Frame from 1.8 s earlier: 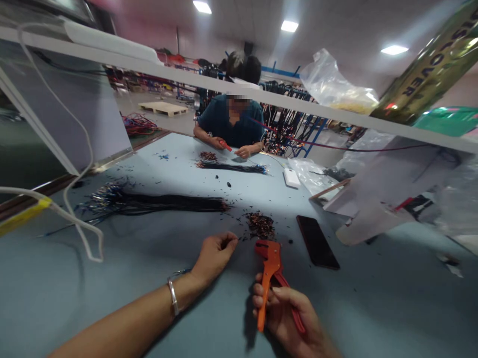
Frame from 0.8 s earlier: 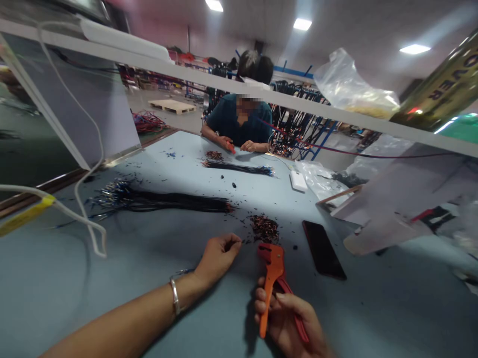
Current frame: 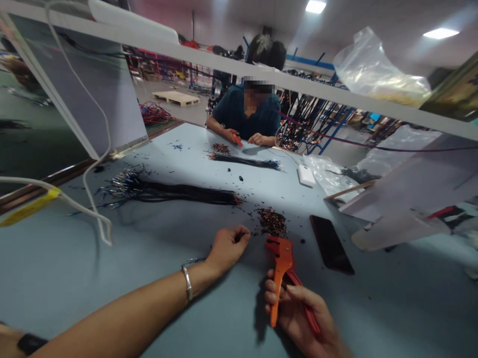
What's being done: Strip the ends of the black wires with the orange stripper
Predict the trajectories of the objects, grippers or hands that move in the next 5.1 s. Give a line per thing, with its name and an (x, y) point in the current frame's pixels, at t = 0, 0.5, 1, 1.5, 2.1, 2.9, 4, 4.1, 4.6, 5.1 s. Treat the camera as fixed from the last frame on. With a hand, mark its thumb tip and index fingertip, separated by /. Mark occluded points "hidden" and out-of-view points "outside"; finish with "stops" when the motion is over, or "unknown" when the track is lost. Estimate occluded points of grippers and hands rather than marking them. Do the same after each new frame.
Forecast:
orange wire stripper: (282, 268) (283, 270) (282, 273) (285, 275) (285, 276) (283, 278) (288, 281) stops
black wire: (230, 240) (231, 239) (230, 240) (234, 242) (234, 243) (236, 247) (239, 250) stops
left hand: (250, 235)/(250, 242) (250, 235)/(252, 241) (249, 235)/(251, 242) (256, 238)/(256, 241) (253, 243)/(255, 245) (257, 244)/(262, 247) (257, 248)/(262, 250) stops
right hand: (288, 289)/(273, 275) (287, 291)/(273, 275) (286, 298)/(272, 278) (288, 309)/(271, 285) (290, 309)/(272, 285) (287, 321)/(268, 290) (288, 317)/(276, 300) (289, 319)/(275, 300) (290, 321)/(275, 301) (287, 323)/(276, 305)

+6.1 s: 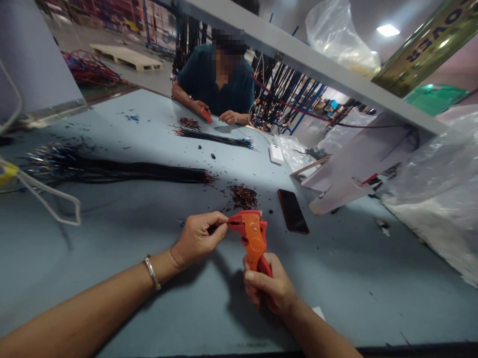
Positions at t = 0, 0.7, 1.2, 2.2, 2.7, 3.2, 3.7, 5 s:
orange wire stripper: (255, 248) (261, 242) (261, 238) (254, 233) (238, 244) (246, 238) (253, 235) (241, 237)
left hand: (226, 224)/(230, 229) (225, 219)/(227, 224) (223, 218)/(225, 223) (235, 225)/(233, 232) (240, 241)/(236, 237) (244, 233)/(237, 236) (236, 228)/(233, 238) (241, 232)/(241, 228)
right hand: (246, 275)/(249, 275) (252, 265)/(253, 264) (265, 261)/(249, 247) (254, 252)/(253, 231) (249, 256)/(245, 232) (249, 256)/(247, 234) (254, 260)/(245, 248) (249, 254)/(247, 230)

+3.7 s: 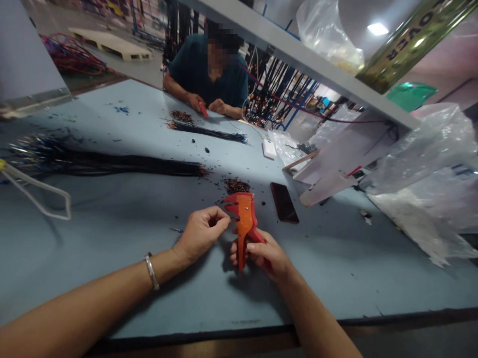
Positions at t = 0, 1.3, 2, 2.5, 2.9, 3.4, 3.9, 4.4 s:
orange wire stripper: (246, 224) (235, 227) (236, 224) (235, 223) (244, 215) (239, 218) (250, 222) (251, 223)
black wire: (208, 223) (206, 222) (208, 223) (208, 223) (205, 215) (193, 208) (195, 207) (201, 214)
left hand: (230, 218)/(227, 227) (235, 221)/(234, 218) (237, 221)/(230, 228) (235, 219)/(233, 224) (224, 210)/(226, 214) (215, 198)/(215, 200) (214, 199)/(215, 201) (219, 205)/(221, 206)
right hand: (247, 246)/(239, 237) (243, 243)/(241, 220) (243, 242)/(239, 221) (245, 239)/(240, 231) (248, 230)/(247, 216) (252, 232)/(250, 213) (257, 238)/(240, 232) (254, 249)/(240, 233)

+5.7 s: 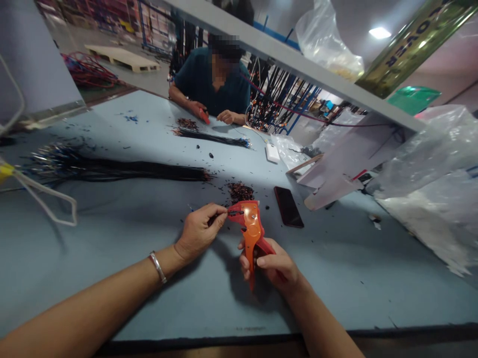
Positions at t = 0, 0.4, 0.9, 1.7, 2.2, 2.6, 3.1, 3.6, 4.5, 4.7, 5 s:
orange wire stripper: (252, 234) (255, 235) (255, 236) (254, 236) (260, 227) (263, 223) (238, 232) (239, 232) (240, 226) (246, 220) (268, 221)
left hand: (226, 214)/(229, 216) (225, 215)/(230, 217) (226, 217)/(231, 219) (225, 218)/(229, 220) (224, 214)/(227, 218) (228, 216)/(229, 221) (235, 227)/(236, 227) (238, 231)/(241, 229) (237, 225)/(238, 227) (228, 216)/(230, 219) (223, 209)/(225, 209)
right hand: (258, 263)/(242, 248) (258, 263)/(247, 252) (254, 266)/(248, 258) (245, 262)/(249, 263) (258, 250)/(249, 240) (253, 249)/(249, 233) (246, 248)/(242, 225) (246, 247)/(243, 225) (249, 243)/(245, 234) (250, 237)/(248, 221) (259, 240)/(252, 227)

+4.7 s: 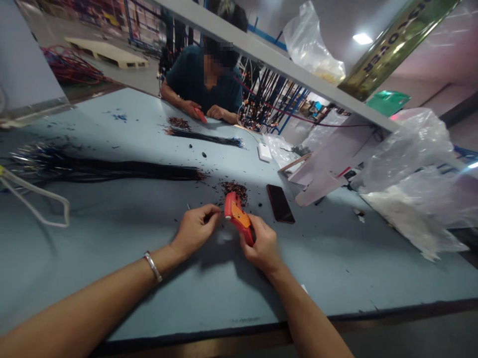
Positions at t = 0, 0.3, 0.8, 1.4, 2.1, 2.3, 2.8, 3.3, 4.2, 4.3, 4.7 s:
orange wire stripper: (239, 218) (260, 217) (259, 216) (251, 220) (245, 228) (245, 228) (246, 228) (246, 228) (245, 233) stops
left hand: (221, 214)/(224, 217) (216, 207)/(218, 208) (213, 207)/(217, 207) (219, 209)/(218, 212) (220, 209)/(221, 212) (221, 210)/(222, 213) (221, 211)/(222, 213) (220, 211)/(223, 215) (219, 214)/(221, 218) stops
right hand: (243, 234)/(242, 218) (252, 236)/(245, 223) (263, 230)/(244, 222) (246, 245)/(241, 229) (247, 255)/(234, 240) (247, 253)/(234, 240) (247, 252)/(235, 241) (247, 253)/(234, 241) (242, 256)/(239, 252) stops

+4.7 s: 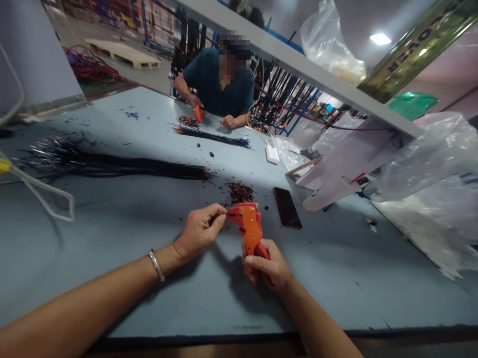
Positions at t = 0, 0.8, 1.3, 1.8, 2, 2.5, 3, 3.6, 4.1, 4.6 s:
orange wire stripper: (252, 236) (254, 233) (258, 225) (250, 229) (237, 234) (238, 232) (238, 229) (256, 215) (258, 229) (248, 235)
black wire: (207, 221) (209, 220) (208, 219) (211, 221) (208, 223) (210, 225) (211, 225) (205, 215) (196, 205) (176, 184)
left hand: (225, 215)/(227, 221) (227, 214)/(227, 221) (226, 212)/(227, 218) (231, 217)/(230, 223) (234, 224)/(233, 225) (237, 232)/(240, 229) (241, 229)/(239, 230) (224, 209)/(225, 213) (210, 197)/(214, 194) (188, 177)/(192, 174)
right hand: (245, 259)/(247, 257) (247, 256)/(248, 254) (253, 249)/(248, 236) (248, 246)/(245, 230) (245, 247)/(242, 226) (247, 248)/(243, 226) (247, 246)/(242, 233) (249, 240)/(244, 227) (263, 249)/(243, 238) (256, 251)/(237, 242)

